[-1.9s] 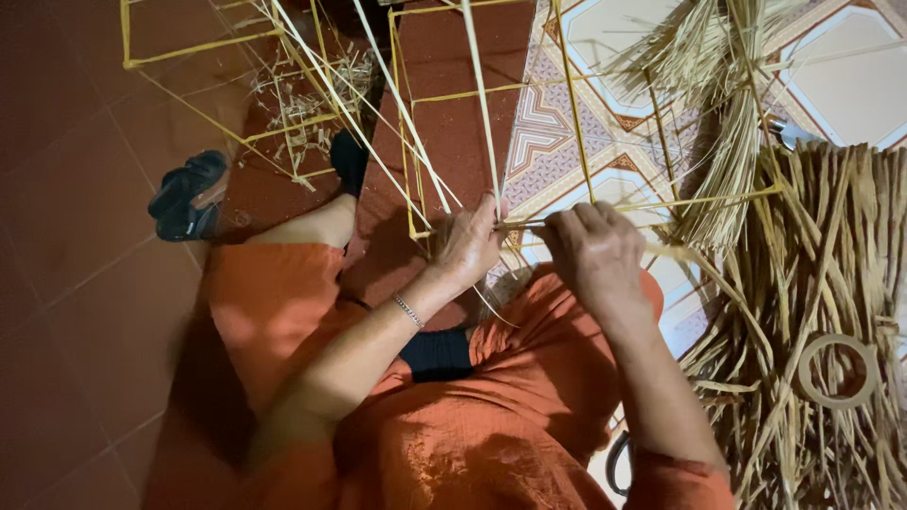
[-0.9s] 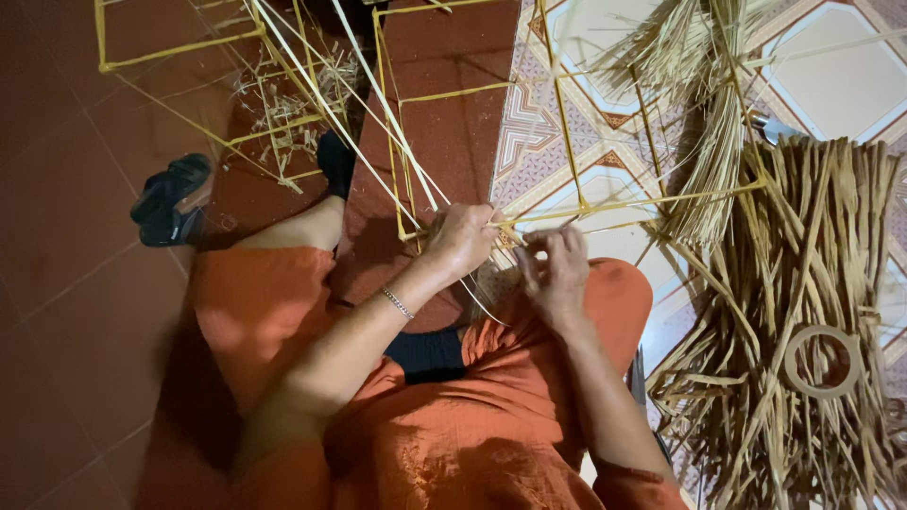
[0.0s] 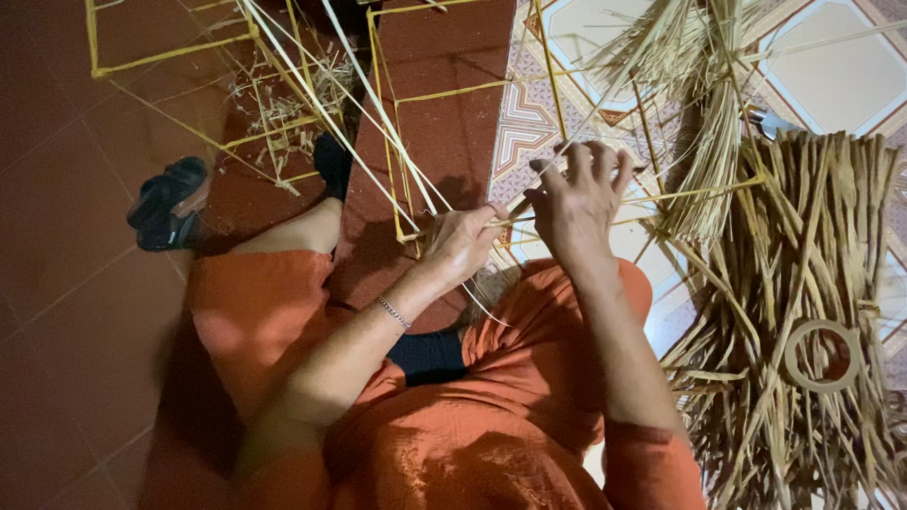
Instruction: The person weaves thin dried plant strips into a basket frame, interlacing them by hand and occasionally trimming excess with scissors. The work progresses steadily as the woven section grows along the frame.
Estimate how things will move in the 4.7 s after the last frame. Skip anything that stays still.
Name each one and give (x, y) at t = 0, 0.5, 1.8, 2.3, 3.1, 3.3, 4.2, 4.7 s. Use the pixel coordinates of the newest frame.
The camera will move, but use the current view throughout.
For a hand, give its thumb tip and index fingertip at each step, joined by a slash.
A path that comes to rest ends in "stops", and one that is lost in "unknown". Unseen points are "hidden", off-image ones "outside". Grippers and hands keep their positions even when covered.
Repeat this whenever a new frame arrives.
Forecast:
yellow wire basket frame: (556, 111) (559, 122) (555, 147) (555, 147) (555, 147) (555, 147) (555, 147) (556, 138)
flat brown weaving strand: (520, 208) (518, 246) (516, 278) (514, 285) (504, 290) (495, 299) (537, 306) (562, 295)
thin pale plant strip: (574, 139) hidden (443, 151) stops
left hand: (502, 227)/(505, 226) (497, 232)/(498, 228) (503, 303)/(501, 300) (500, 308)/(498, 307) (475, 295)/(468, 301) (464, 296)/(458, 301) (515, 317)/(513, 323) (490, 257)/(493, 241)
right hand: (532, 188)/(543, 172) (516, 258)/(524, 247) (519, 304)/(520, 299) (517, 304)/(517, 303) (563, 282)/(562, 283) (572, 265)/(572, 263) (523, 278)/(540, 255) (526, 282)/(527, 267)

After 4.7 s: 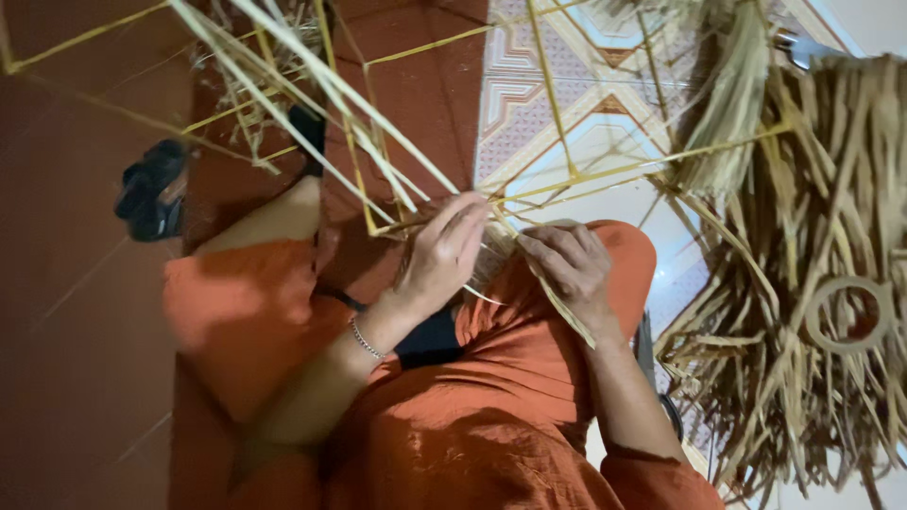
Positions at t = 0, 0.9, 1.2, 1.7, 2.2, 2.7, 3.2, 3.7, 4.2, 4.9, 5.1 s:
yellow wire basket frame: (547, 85) (526, 95) (525, 95) (524, 93) (528, 87) (538, 84) (538, 84) (538, 84) (538, 84) (552, 83) (553, 78)
flat brown weaving strand: (546, 283) (582, 268) (582, 268) (582, 268) (582, 268) (582, 268) (542, 265) (493, 252) (517, 247) (542, 242) (529, 215)
thin pale plant strip: hidden hidden hidden hidden (727, 159) (609, 250) (408, 139) (305, 63) (466, 57) (418, 70) (417, 62)
left hand: (480, 227)/(483, 209) (478, 206)/(480, 202) (475, 206)/(476, 202) (473, 207)/(476, 203) (477, 208)/(477, 200) (567, 282)/(574, 269) (420, 205)/(424, 191) (397, 128)/(396, 120) (482, 172)/(480, 178) (482, 185)/(481, 177) (478, 196)/(484, 184)
right hand: (522, 251)/(522, 236) (706, 209)/(710, 213) (727, 211)/(726, 210) (740, 185)/(732, 192) (735, 210)/(736, 214) (524, 363)/(525, 356) (524, 296)/(528, 291) (530, 243)/(532, 242) (541, 251)/(540, 255) (560, 243)/(550, 237) (549, 208)/(540, 199)

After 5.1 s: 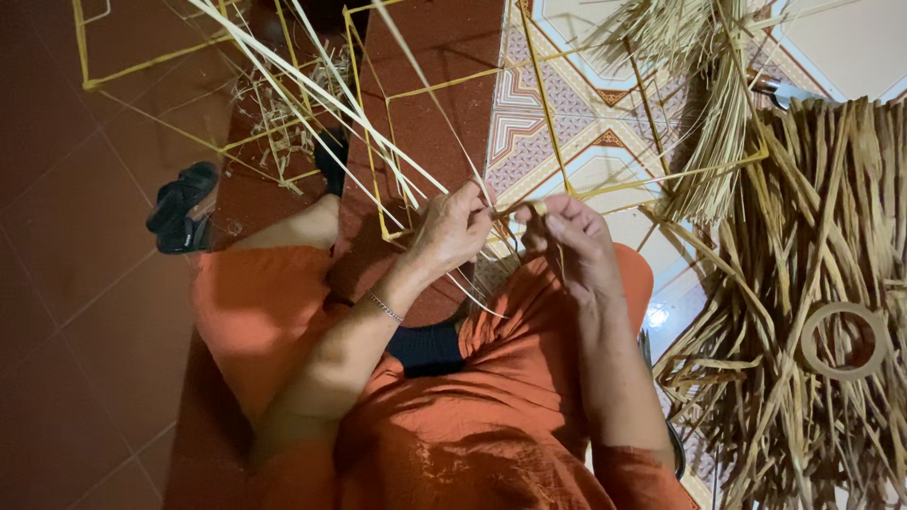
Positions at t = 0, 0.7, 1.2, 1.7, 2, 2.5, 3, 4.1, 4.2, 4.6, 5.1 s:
flat brown weaving strand: (533, 208) (505, 226) (505, 224) (497, 230) (492, 230) (497, 222) (528, 263) (623, 169) (527, 224) (513, 222) (514, 197)
thin pale plant strip: (432, 96) (339, 129) (415, 102) (448, 102) (433, 103) (409, 104) (377, 138) (484, 135) (482, 126) (470, 89) (498, 118)
left hand: (485, 212)/(490, 202) (496, 211)/(502, 205) (499, 213)/(497, 210) (496, 210)/(498, 197) (493, 206)/(496, 189) (496, 202)/(496, 196) (492, 225)/(503, 189) (501, 219)/(508, 212) (499, 220)/(506, 225) (501, 217)/(501, 202) (510, 214)/(514, 201)
right hand: (549, 219)/(541, 212) (521, 219)/(522, 227) (504, 228)/(513, 225) (498, 232)/(502, 225) (499, 229)/(497, 226) (514, 231)/(514, 234) (536, 259)/(530, 234) (531, 162)/(557, 166) (534, 188)/(553, 194) (530, 237)/(528, 227) (535, 177)/(540, 162)

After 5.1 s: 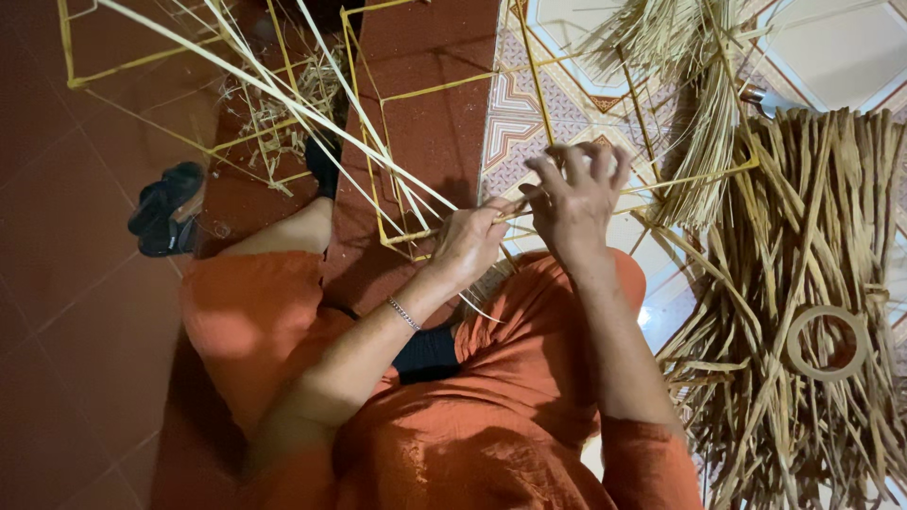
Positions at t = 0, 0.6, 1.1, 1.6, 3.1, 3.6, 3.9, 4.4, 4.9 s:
yellow wire basket frame: (541, 111) (551, 116) (556, 116) (562, 128) stops
flat brown weaving strand: (516, 207) (511, 230) (516, 234) (520, 227) (530, 218) (511, 208) (511, 208) (514, 205) (519, 236)
thin pale plant strip: (499, 127) (422, 109) (417, 137) (430, 158) stops
thin pale plant strip: hidden hidden hidden (682, 197) (633, 260) (576, 275) (569, 292) (298, 179) (391, 47)
left hand: (509, 222)/(513, 209) (496, 234)/(497, 197) (486, 227)/(498, 212) (488, 223)/(505, 215) (501, 224)/(511, 213) (525, 305)/(521, 305) (502, 322)/(505, 320) (373, 259)/(351, 216) (467, 132)/(474, 130)
right hand: (534, 186)/(540, 172) (515, 229)/(524, 230) (520, 241)/(527, 245) (686, 227)/(689, 227) (579, 367)/(576, 370) (416, 384)/(418, 376) (452, 343)/(452, 327) (513, 230)/(509, 197) (523, 243)/(533, 243)

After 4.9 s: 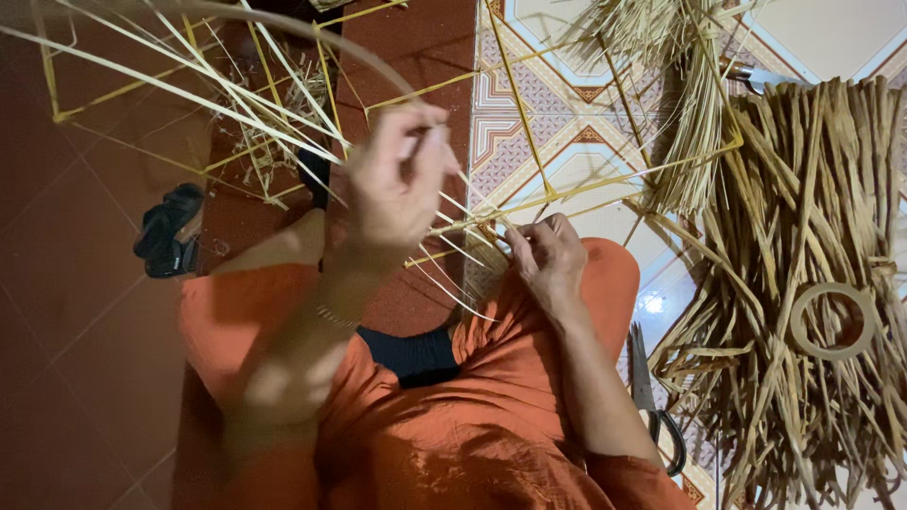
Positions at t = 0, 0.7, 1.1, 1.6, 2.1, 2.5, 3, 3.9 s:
flat brown weaving strand: (502, 229) (513, 237) (512, 237) (525, 208) (523, 198) (529, 177) (504, 227) (497, 229)
thin pale plant strip: (347, 50) (464, 97) (475, 102) (436, 87) (287, 161) (421, 105) (395, 174) (409, 226)
left hand: (435, 130)/(441, 126) (482, 168)/(481, 169) (497, 188)/(496, 189) (499, 208)/(502, 201) (506, 212)/(505, 209) (499, 208)/(501, 198) (499, 209)/(499, 204) (503, 209)/(498, 214)
right hand: (512, 235)/(523, 235) (533, 232)/(528, 234) (533, 232)/(528, 236) (536, 209)/(527, 213) (536, 192)/(519, 195) (515, 222)/(514, 219) (501, 229)/(505, 226) (504, 231)/(506, 232)

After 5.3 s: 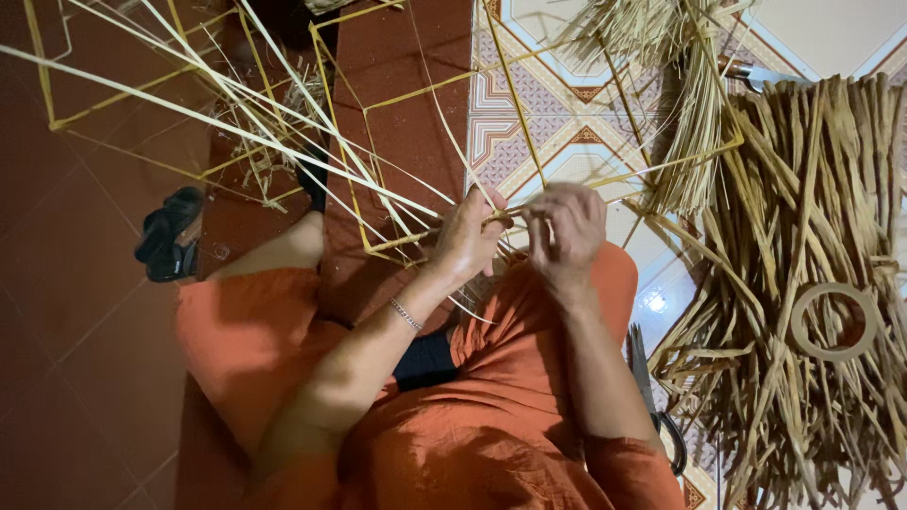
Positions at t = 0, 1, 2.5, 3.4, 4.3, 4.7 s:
yellow wire basket frame: (522, 113) (513, 109) (513, 107) (492, 121) stops
flat brown weaving strand: (510, 213) (516, 204) (532, 181) (518, 216) stops
thin pale plant strip: (437, 106) (671, 223) (406, 119) (388, 140) stops
left hand: (495, 225)/(500, 205) (502, 216)/(505, 209) (499, 207)/(518, 192) (507, 206)/(511, 207) stops
right hand: (525, 203)/(535, 207) (532, 198)/(544, 190) (535, 173)/(539, 163) (681, 201)/(688, 203) (683, 197)/(688, 195) (689, 198)/(688, 198)

